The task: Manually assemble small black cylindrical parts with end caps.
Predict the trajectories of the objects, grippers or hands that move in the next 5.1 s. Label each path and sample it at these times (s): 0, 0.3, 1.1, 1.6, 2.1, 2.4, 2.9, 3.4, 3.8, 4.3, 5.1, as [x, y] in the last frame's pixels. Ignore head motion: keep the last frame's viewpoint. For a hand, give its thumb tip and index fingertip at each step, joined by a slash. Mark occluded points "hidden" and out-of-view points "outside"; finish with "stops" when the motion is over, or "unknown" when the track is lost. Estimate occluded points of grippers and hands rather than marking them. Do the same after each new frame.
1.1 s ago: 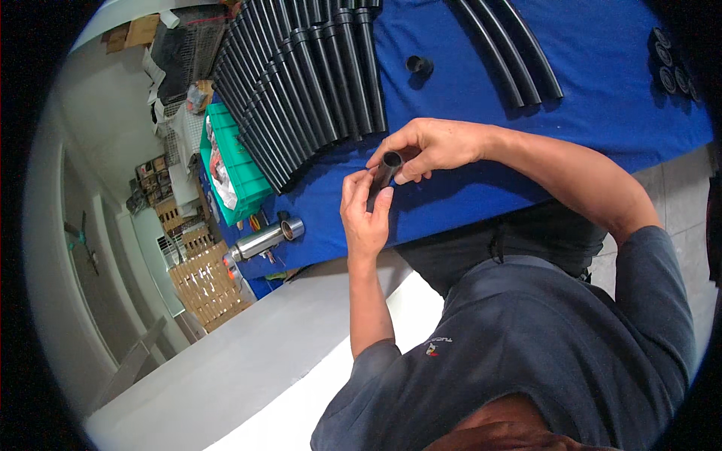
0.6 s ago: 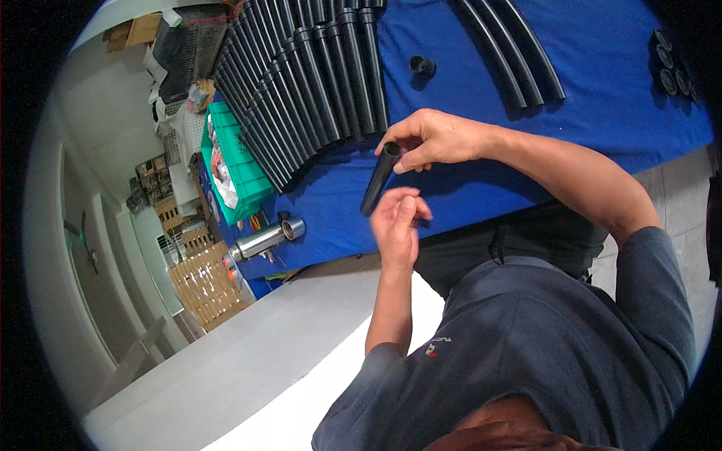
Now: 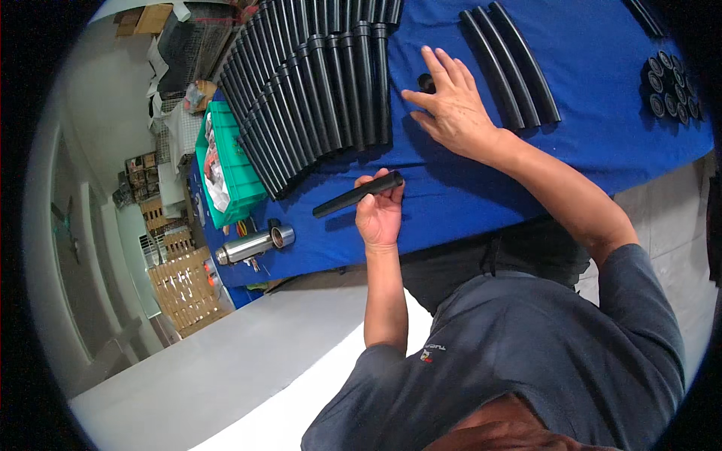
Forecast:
curved black plastic tube: [358, 195] [359, 194] [357, 193] [357, 197] [359, 195] [365, 186] [371, 181] [372, 189] [370, 186] stops
black plastic end cap: [426, 82] [429, 83] [411, 160] [416, 160] [415, 159] [424, 151] [426, 152] [425, 155] [413, 158] [406, 163] [406, 163]
left hand: [371, 196]/[365, 176] [372, 196]/[367, 175] [375, 190]/[368, 173] [381, 184]/[372, 170] [383, 179]/[378, 167] [382, 183]/[377, 164] [362, 187]/[362, 174] [368, 195]/[359, 183] [361, 196]/[359, 182] [351, 196]/[357, 181] [357, 193]/[355, 178]
right hand: [418, 110]/[408, 88] [431, 112]/[422, 87] [419, 170]/[404, 151] [420, 173]/[406, 153] [418, 173]/[404, 151] [416, 170]/[407, 151] [419, 167]/[411, 147] [416, 174]/[415, 159] [411, 176]/[405, 156] [398, 182]/[398, 165] [398, 181]/[395, 160]

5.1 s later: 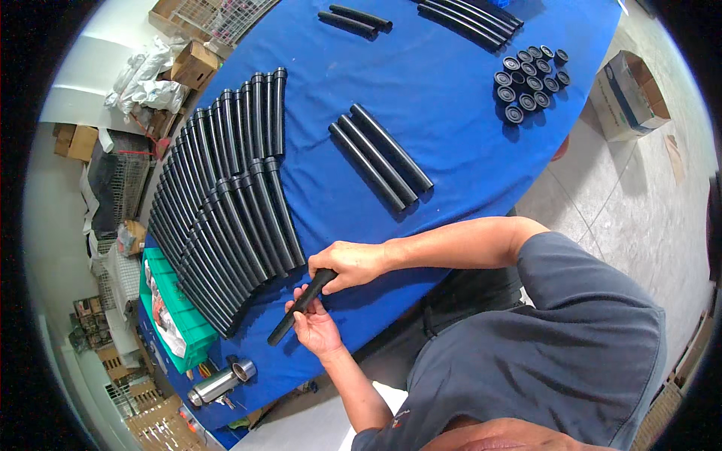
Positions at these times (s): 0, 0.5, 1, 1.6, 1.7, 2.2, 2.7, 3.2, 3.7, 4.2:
black plastic end cap: [325, 275] [327, 274] [330, 272] [331, 270] [331, 270] [333, 267] [334, 268] [334, 269] [337, 267] [331, 270]
right hand: [324, 292]/[316, 274] [323, 293]/[324, 278] [328, 288]/[323, 272] [330, 288]/[327, 274] [331, 287]/[326, 273] [326, 286]/[323, 269] [333, 286]/[326, 272] stops

